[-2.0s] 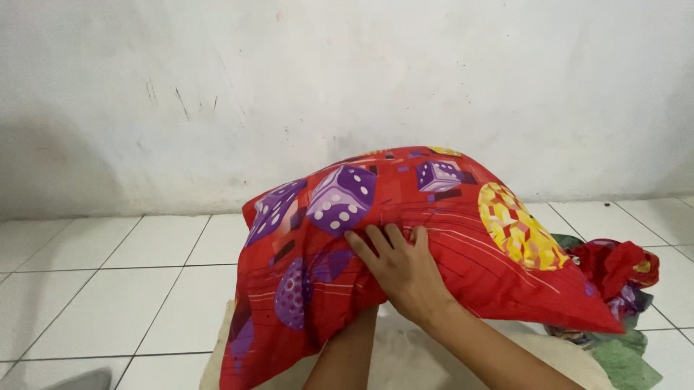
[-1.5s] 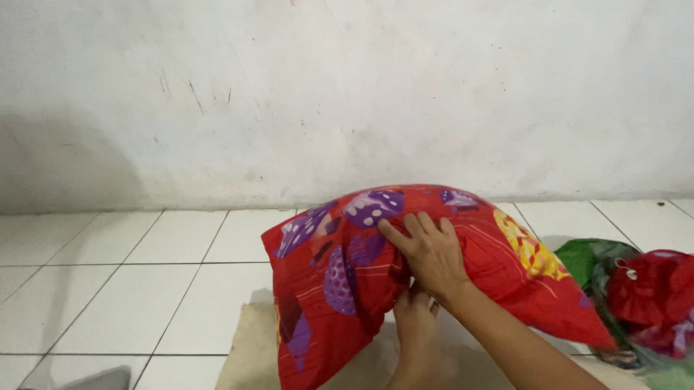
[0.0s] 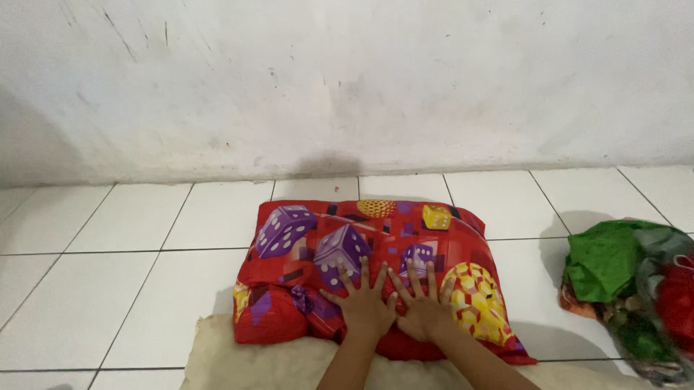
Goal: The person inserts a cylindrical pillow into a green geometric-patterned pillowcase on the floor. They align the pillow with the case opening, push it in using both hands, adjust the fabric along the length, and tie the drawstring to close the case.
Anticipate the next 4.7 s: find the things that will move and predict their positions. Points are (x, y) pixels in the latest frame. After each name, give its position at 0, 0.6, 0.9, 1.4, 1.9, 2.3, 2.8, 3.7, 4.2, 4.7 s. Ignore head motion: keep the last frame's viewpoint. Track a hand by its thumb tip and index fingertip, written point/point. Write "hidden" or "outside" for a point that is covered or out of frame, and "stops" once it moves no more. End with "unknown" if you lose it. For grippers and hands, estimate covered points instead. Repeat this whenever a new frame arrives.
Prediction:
left hand: (396, 299)/(384, 266) (385, 312)/(376, 286) (387, 325)/(381, 299) outside/(376, 371) outside outside outside outside outside outside
right hand: (390, 311)/(393, 274) (390, 305)/(398, 264) (387, 327)/(392, 291) outside/(411, 369) outside outside outside outside outside outside

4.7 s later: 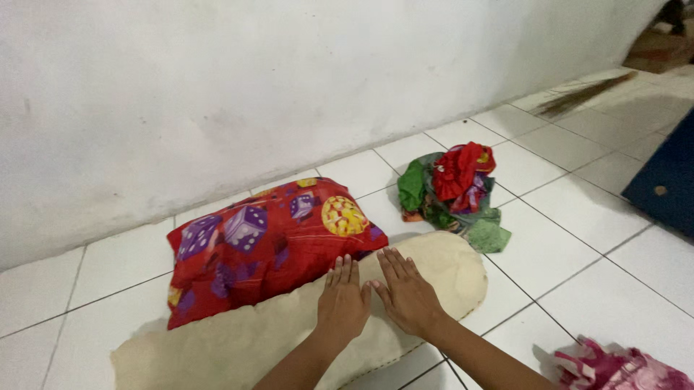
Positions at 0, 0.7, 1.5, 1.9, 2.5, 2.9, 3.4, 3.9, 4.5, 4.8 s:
green drawstring pillowcase: hidden outside outside outside outside outside outside (491, 315) (370, 289) (342, 290)
left hand: (367, 284)/(352, 262) (509, 312)/(497, 301) outside outside outside outside (596, 354)/(581, 352) (449, 247)/(453, 262) (306, 254)/(309, 260) (277, 258)/(276, 261)
right hand: (376, 284)/(383, 253) (521, 317)/(529, 297) outside outside outside outside (637, 342)/(628, 332) (475, 248)/(472, 240) (335, 228)/(330, 241) (319, 263)/(311, 255)

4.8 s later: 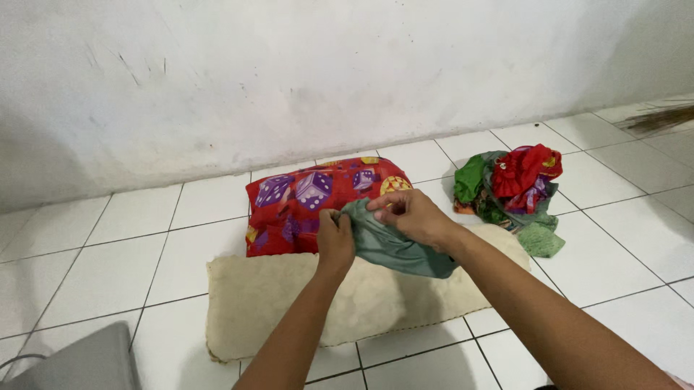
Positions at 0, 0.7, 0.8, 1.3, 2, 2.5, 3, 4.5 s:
green drawstring pillowcase: (396, 244) (374, 246) (372, 247) (355, 243) (357, 261) (358, 256) (358, 260) (363, 256)
left hand: (341, 214)/(339, 217) (344, 207)/(333, 203) (348, 207)/(331, 202) (317, 198)/(306, 202) (347, 209)/(340, 199) (350, 212)/(327, 187) (356, 230)/(345, 205) (321, 185)/(318, 184)
right hand: (379, 219)/(372, 213) (371, 226)/(366, 204) (368, 225)/(364, 205) (375, 245)/(384, 232) (362, 194)/(365, 198) (355, 203)/(359, 203) (358, 204)/(359, 204) (384, 232)/(378, 219)

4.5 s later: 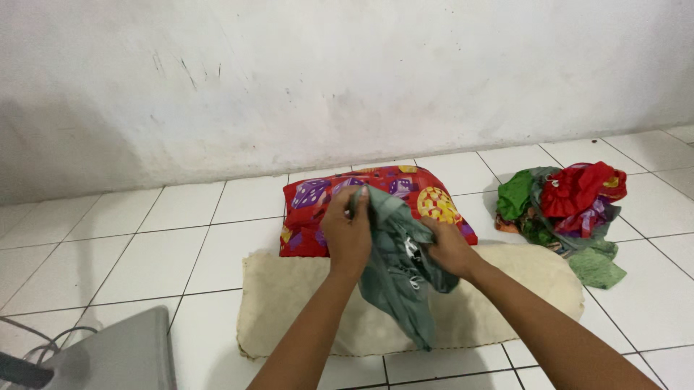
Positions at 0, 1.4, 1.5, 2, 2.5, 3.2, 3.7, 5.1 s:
green drawstring pillowcase: (401, 265) (373, 252) (372, 250) (381, 256) (384, 252) (395, 253) (405, 263) (415, 296)
left hand: (365, 192)/(361, 190) (291, 213)/(295, 210) (291, 211)/(296, 208) (329, 207)/(324, 205) (330, 203)/(318, 197) (391, 205)/(374, 213) (411, 216)/(397, 223) (321, 238)/(321, 239)
right hand: (422, 243)/(417, 229) (458, 204)/(458, 197) (462, 198)/(460, 198) (484, 186)/(471, 193) (459, 182)/(466, 197) (434, 220)/(428, 220) (386, 272)/(391, 265) (492, 237)/(489, 233)

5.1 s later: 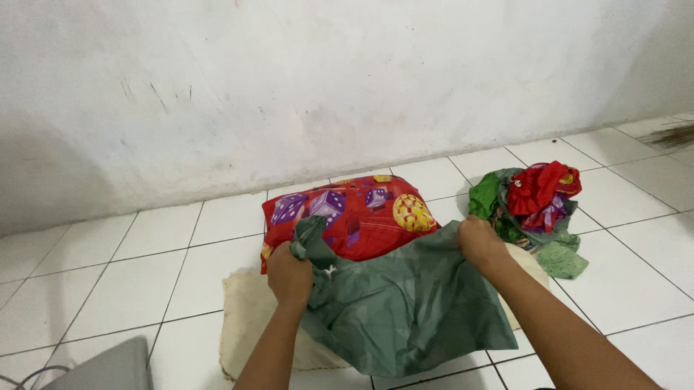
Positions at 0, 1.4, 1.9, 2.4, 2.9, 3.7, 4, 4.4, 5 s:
green drawstring pillowcase: (396, 303) (398, 301) (409, 298) (394, 312) (385, 299) (387, 302) (396, 300) (389, 303) (333, 249)
left hand: (299, 253)/(299, 254) (309, 242)/(304, 250) (311, 224)/(302, 229) (329, 232)/(328, 250) (314, 253)/(312, 255) (336, 245)/(326, 231) (346, 244)/(346, 241) (346, 228)/(345, 228) (333, 204)/(336, 206)
right hand: (466, 239)/(463, 236) (468, 247)/(480, 239) (442, 226)/(443, 225) (361, 228)/(367, 244) (350, 214)/(344, 217) (322, 218)/(315, 222) (345, 213)/(345, 230) (396, 313)/(383, 268) (334, 210)/(324, 208)

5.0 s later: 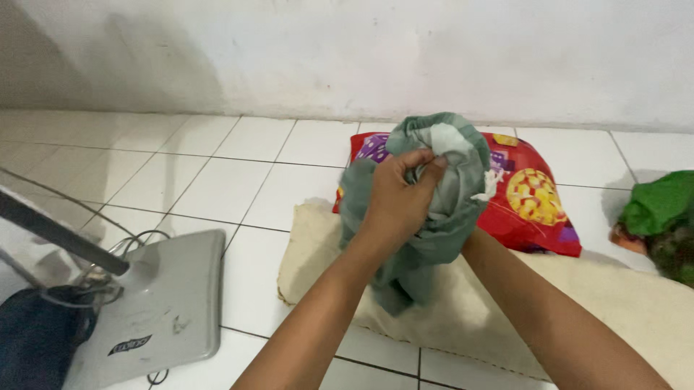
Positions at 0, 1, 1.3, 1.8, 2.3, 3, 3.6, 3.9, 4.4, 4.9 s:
cream cylindrical pillow: (477, 309) (477, 309) (514, 306) (549, 315) (528, 314) (528, 314) (523, 316) (535, 328) (537, 328) (532, 313)
green drawstring pillowcase: (423, 217) (318, 226) (346, 246) (336, 239) (324, 264) (333, 263) (338, 270) (334, 270) (351, 255) (358, 245)
left hand: (442, 164)/(443, 168) (345, 201)/(345, 195) (405, 262)/(370, 220) (359, 239)/(358, 240) (343, 262)/(342, 248) (334, 253)/(344, 230) (325, 245)/(329, 214) (369, 235)/(380, 220) (394, 254)/(418, 223) (360, 269)/(349, 261)
right hand: (436, 170)/(424, 163) (395, 305)/(381, 248) (421, 292)/(410, 263) (468, 297)/(440, 268) (411, 301)/(416, 258) (370, 294)/(382, 237) (439, 272)/(411, 250) (429, 286)/(396, 267) (420, 242)/(403, 217) (432, 200)/(433, 189)

